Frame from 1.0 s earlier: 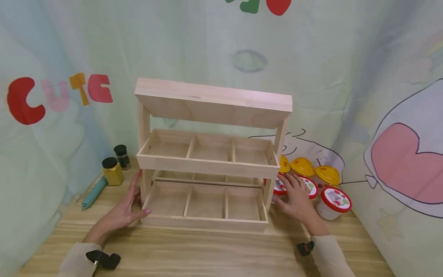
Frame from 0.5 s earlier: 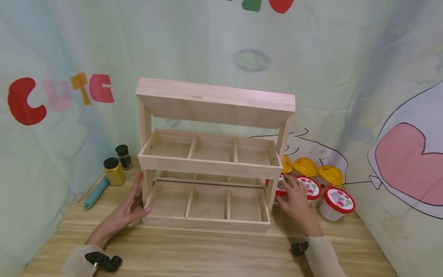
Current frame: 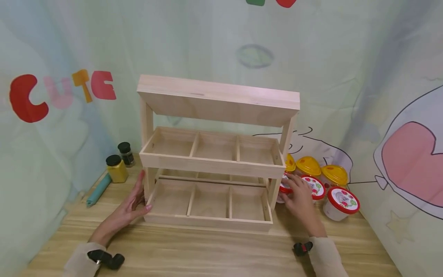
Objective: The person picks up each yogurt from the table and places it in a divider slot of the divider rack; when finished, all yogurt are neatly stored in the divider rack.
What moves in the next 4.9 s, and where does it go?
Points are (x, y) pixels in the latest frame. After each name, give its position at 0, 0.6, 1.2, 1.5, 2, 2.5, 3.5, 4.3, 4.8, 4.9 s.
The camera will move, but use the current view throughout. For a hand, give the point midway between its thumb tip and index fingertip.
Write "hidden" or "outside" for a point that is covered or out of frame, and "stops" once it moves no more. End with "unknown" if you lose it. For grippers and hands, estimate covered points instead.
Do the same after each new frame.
red-lidded yogurt cup: (284, 188) (289, 188) (297, 188) (298, 191) (296, 195) (288, 199) (266, 197) (252, 195) (240, 193) (238, 193)
right hand: (271, 187) (276, 186) (285, 187) (286, 191) (285, 196) (278, 199) (256, 198) (242, 195) (231, 192) (229, 192)

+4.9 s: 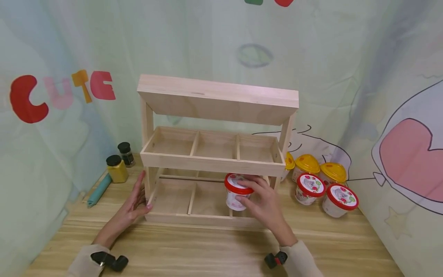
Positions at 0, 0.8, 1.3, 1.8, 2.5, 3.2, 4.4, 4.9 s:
red-lidded yogurt cup: (238, 191) (226, 191) (213, 190) (202, 191) (186, 190) (176, 191) (171, 197) (171, 197)
right hand: (229, 190) (218, 189) (205, 188) (194, 189) (179, 187) (168, 189) (165, 201) (182, 191)

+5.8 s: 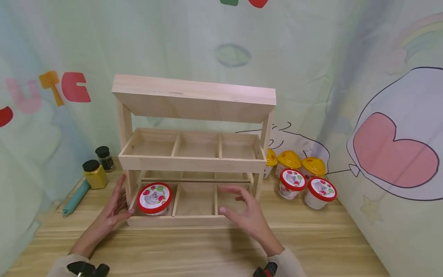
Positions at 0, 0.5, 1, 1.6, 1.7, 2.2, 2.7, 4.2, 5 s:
right hand: (214, 197) (234, 196) (248, 193) (271, 188) (274, 187) (284, 183) (282, 178) (276, 182) (279, 178)

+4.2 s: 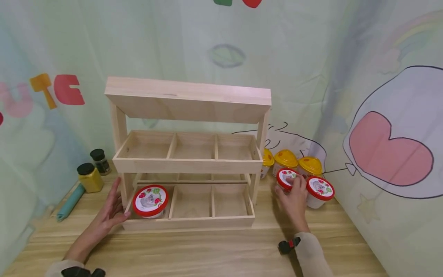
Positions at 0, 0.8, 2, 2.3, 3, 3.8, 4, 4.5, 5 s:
red-lidded yogurt cup: (287, 182) (287, 177) (277, 186) (273, 191) (261, 195) (240, 191) (236, 191) (227, 190) (209, 191)
right hand: (273, 183) (277, 178) (271, 186) (270, 193) (258, 196) (238, 194) (234, 193) (226, 192) (209, 193)

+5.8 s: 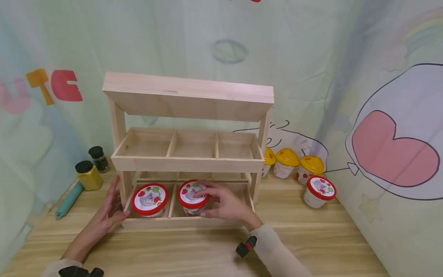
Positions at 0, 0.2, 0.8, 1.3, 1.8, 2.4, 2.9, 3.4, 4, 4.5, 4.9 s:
right hand: (191, 204) (190, 206) (193, 205) (214, 197) (233, 188) (252, 185) (272, 179) (282, 178) (301, 172) (311, 174) (314, 176)

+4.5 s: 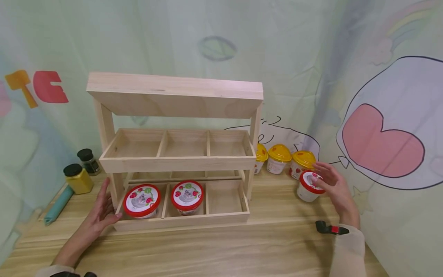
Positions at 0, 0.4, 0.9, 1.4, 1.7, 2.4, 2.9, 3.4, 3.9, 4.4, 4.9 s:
red-lidded yogurt cup: (311, 186) (311, 186) (312, 187) (312, 187) (312, 187) (311, 186) (310, 185) (310, 185) (313, 185) (316, 185) (312, 177)
right hand: (303, 169) (306, 171) (305, 174) (303, 176) (303, 176) (301, 179) (298, 182) (299, 182) (302, 181) (305, 180) (305, 173)

